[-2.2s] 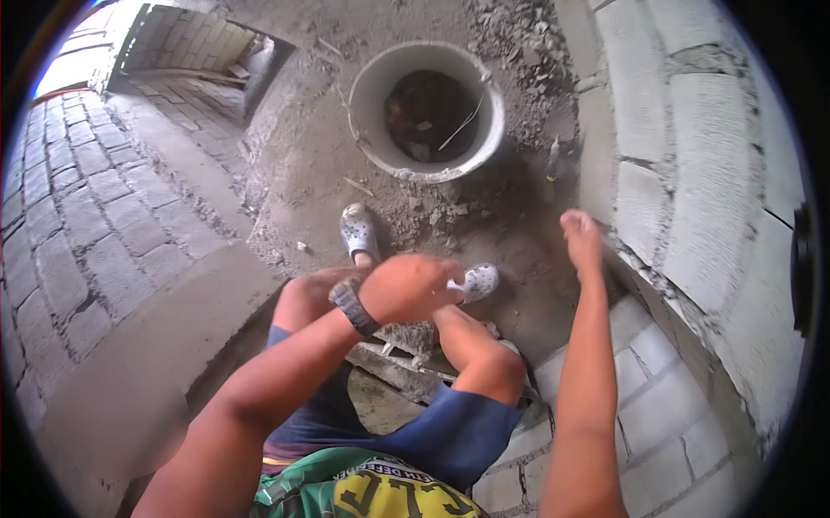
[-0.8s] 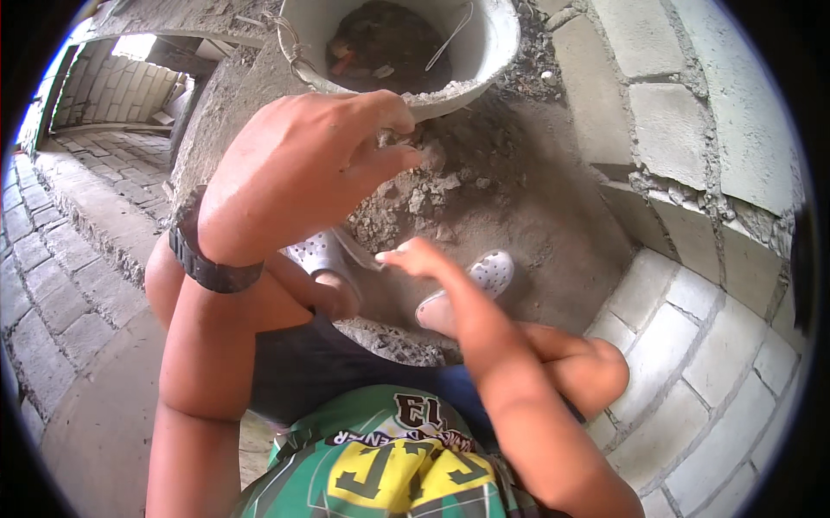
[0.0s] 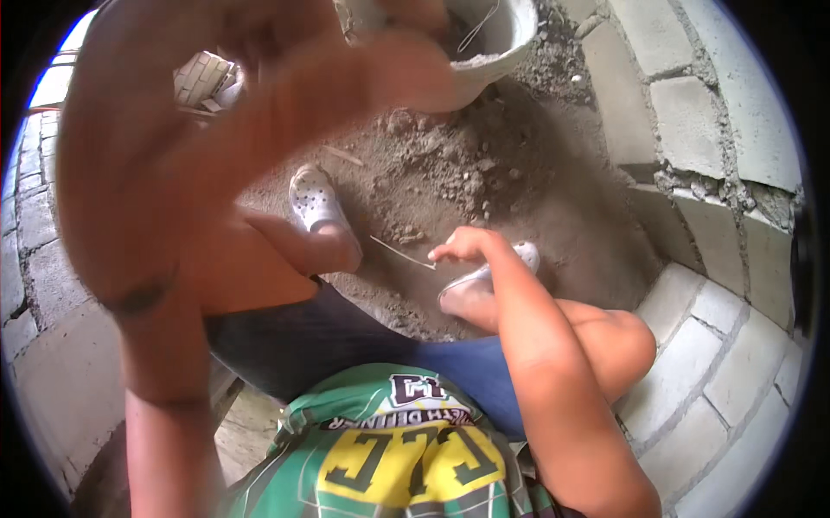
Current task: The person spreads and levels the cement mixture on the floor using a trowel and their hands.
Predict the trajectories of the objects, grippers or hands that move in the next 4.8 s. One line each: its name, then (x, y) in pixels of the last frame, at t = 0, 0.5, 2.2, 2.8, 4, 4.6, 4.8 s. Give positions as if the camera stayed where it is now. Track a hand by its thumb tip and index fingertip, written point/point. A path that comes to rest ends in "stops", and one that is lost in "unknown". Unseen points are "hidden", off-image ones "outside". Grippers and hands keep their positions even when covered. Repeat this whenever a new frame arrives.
metal trowel: (409, 255) hidden (593, 131) (523, 125) (579, 125) (491, 174) (468, 176)
left hand: (318, 77)/(376, 1) (303, 78)/(315, 27) (424, 158)/(418, 145) (432, 146)/(419, 134) (443, 133)/(415, 115) (481, 156)/(452, 126) (491, 166)/(462, 130)
right hand: (429, 260)/(451, 264) (454, 227)/(468, 240) (569, 148)/(576, 158) (518, 129)/(530, 134) (564, 144)/(570, 155) (484, 187)/(491, 202) (483, 195)/(486, 214)

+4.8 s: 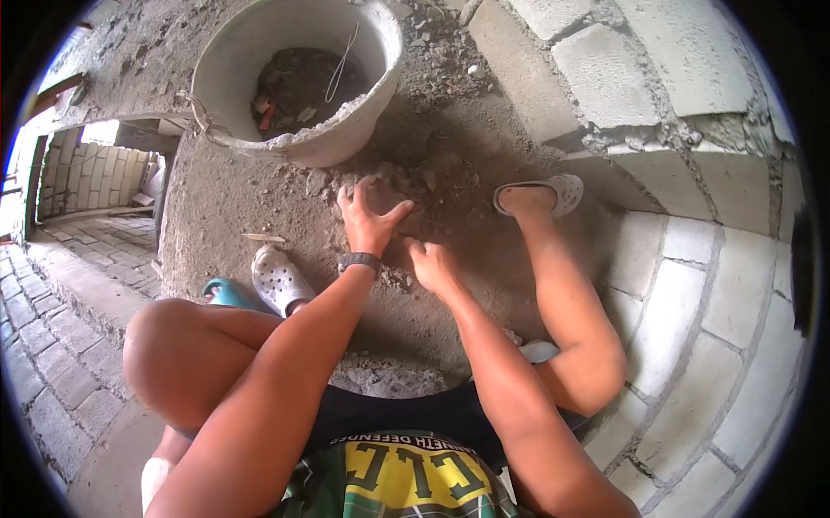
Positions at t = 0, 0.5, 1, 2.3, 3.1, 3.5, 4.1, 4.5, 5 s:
metal trowel: (393, 223) (496, 163) (491, 34) (469, 187) (486, 207) (435, 195) (406, 226) (424, 86) (495, 175)
left hand: (412, 206)/(372, 178) (511, 148)/(456, 107) (315, 16)/(233, 13) (392, 78)/(357, 55) (412, 131)/(396, 127) (346, 196)/(321, 185) (398, 194)/(357, 179) (423, 68)/(343, 64) (289, 179)/(270, 176)
right hand: (413, 238)/(424, 253) (513, 213)/(516, 241) (481, 93)/(479, 87) (451, 210)/(459, 215) (477, 225)/(474, 243) (426, 212)/(434, 230) (421, 243)/(424, 270) (482, 170)/(501, 212) (472, 206)/(485, 207)

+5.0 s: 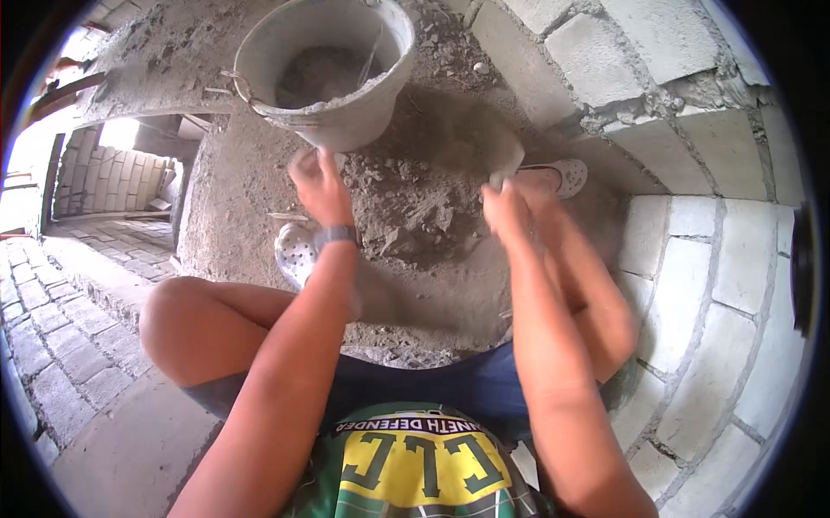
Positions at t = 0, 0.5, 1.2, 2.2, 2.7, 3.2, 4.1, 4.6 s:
metal trowel: (503, 153) (457, 225) (408, 220) (476, 49) (410, 312) (395, 272) (371, 241) (278, 247)
white plastic bucket: (326, 71) (326, 71) (326, 71) (326, 71) (338, 91) (344, 96) (340, 101) (335, 96)
left hand: (319, 150)/(301, 150) (390, 226)/(349, 216) (395, 207)/(376, 195) (326, 32)/(303, 39) (352, 64)/(319, 82) (344, 59)/(316, 87) stops
right hand: (483, 180)/(495, 184) (459, 244)/(469, 262) (402, 239)/(415, 271) (474, 94)/(489, 99) (433, 307)/(445, 301) (417, 262)/(426, 272) (400, 238)/(403, 248) (298, 247)/(316, 262)

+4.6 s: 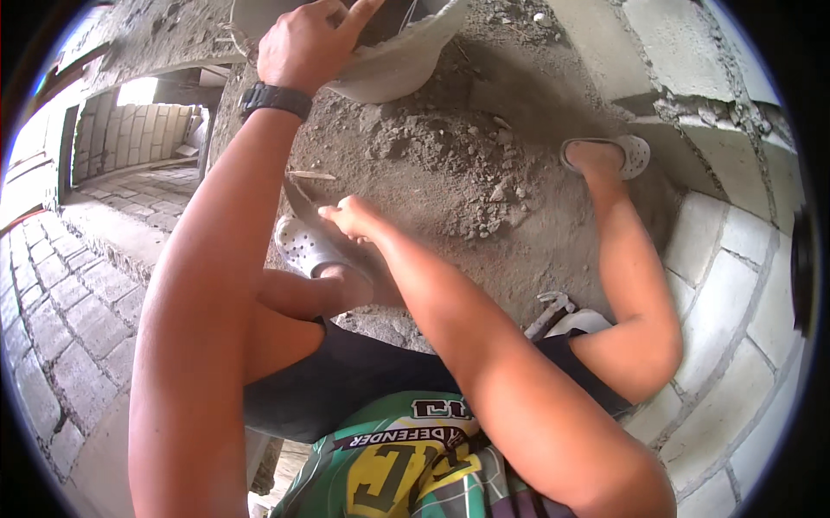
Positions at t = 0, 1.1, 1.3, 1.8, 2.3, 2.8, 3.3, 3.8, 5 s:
metal trowel: (303, 207) (386, 119) (455, 141) (469, 170) (425, 186) (458, 255) (450, 239) (504, 160) (456, 177)
white plastic bucket: (370, 39) (364, 19) (360, 16) (351, 25) (349, 26) (357, 40) (351, 47) (358, 67) (369, 62)
small wooden stick: (313, 175) (455, 123) (485, 130) (527, 135) stops
left hand: outside/(340, 30) outside outside outside/(313, 8) outside/(304, 13) outside/(295, 18) outside/(295, 20) outside/(299, 16) outside/(308, 14)
right hand: (326, 208)/(346, 224) (407, 138)/(409, 165) (462, 164)/(458, 191) (492, 182)/(508, 204) (453, 197)/(469, 209) (490, 249)/(504, 244) (491, 233)/(507, 230) (517, 183)/(527, 202) (461, 204)/(478, 212)

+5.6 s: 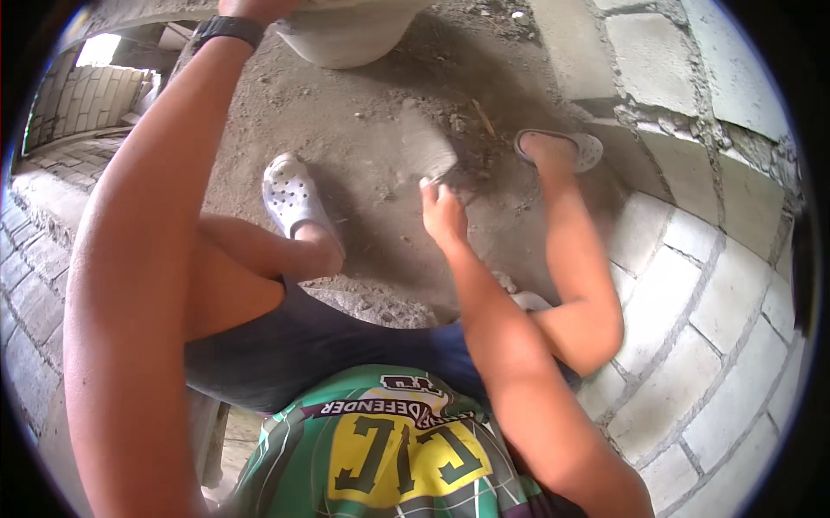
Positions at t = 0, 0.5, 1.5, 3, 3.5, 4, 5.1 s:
metal trowel: (429, 146) (489, 220) (438, 223) (496, 120) (487, 133) (515, 159) (471, 151)
white plastic bucket: (348, 26) (350, 20) (349, 3) outside outside outside outside
right hand: (431, 181)/(439, 194) (458, 220)/(435, 232) (415, 226)/(391, 238) (510, 107)/(516, 118) (506, 130)/(509, 145) (483, 175)/(488, 189) (440, 167)/(445, 180)

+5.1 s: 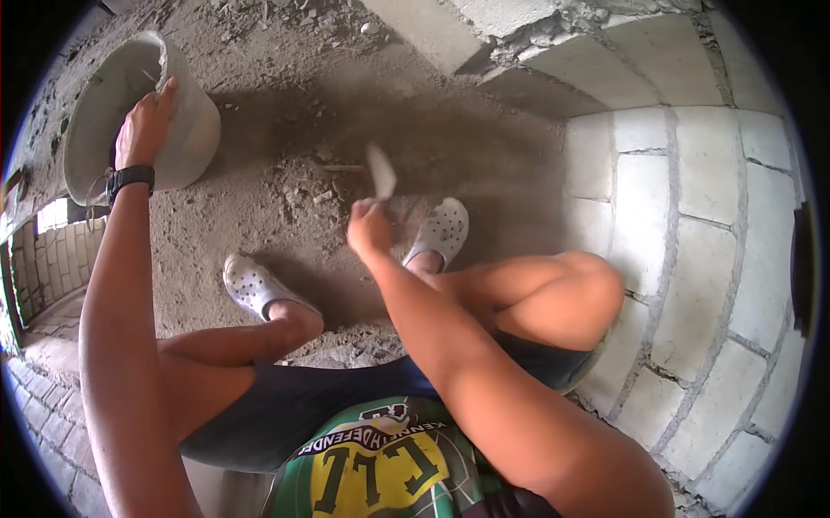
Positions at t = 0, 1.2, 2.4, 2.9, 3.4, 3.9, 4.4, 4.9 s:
metal trowel: (381, 174) (414, 144) (383, 111) (337, 153) (413, 150) (417, 154) (404, 154) (394, 169)
white plastic bucket: (140, 119) (140, 113) (133, 120) (127, 124) (140, 116) (138, 119) (132, 127) (133, 136)
left hand: (174, 84)/(160, 103) (176, 75)/(167, 98) (170, 82)/(163, 105) (178, 74)/(167, 102) (179, 76)/(166, 99) (171, 80)/(169, 94) stops
right hand: (360, 203)/(373, 210) (398, 149)/(386, 172) (385, 126)/(379, 149) (343, 167)/(354, 185) (411, 159)/(411, 181) (419, 158)/(411, 180) (414, 170)/(408, 196) (405, 185)/(400, 211)

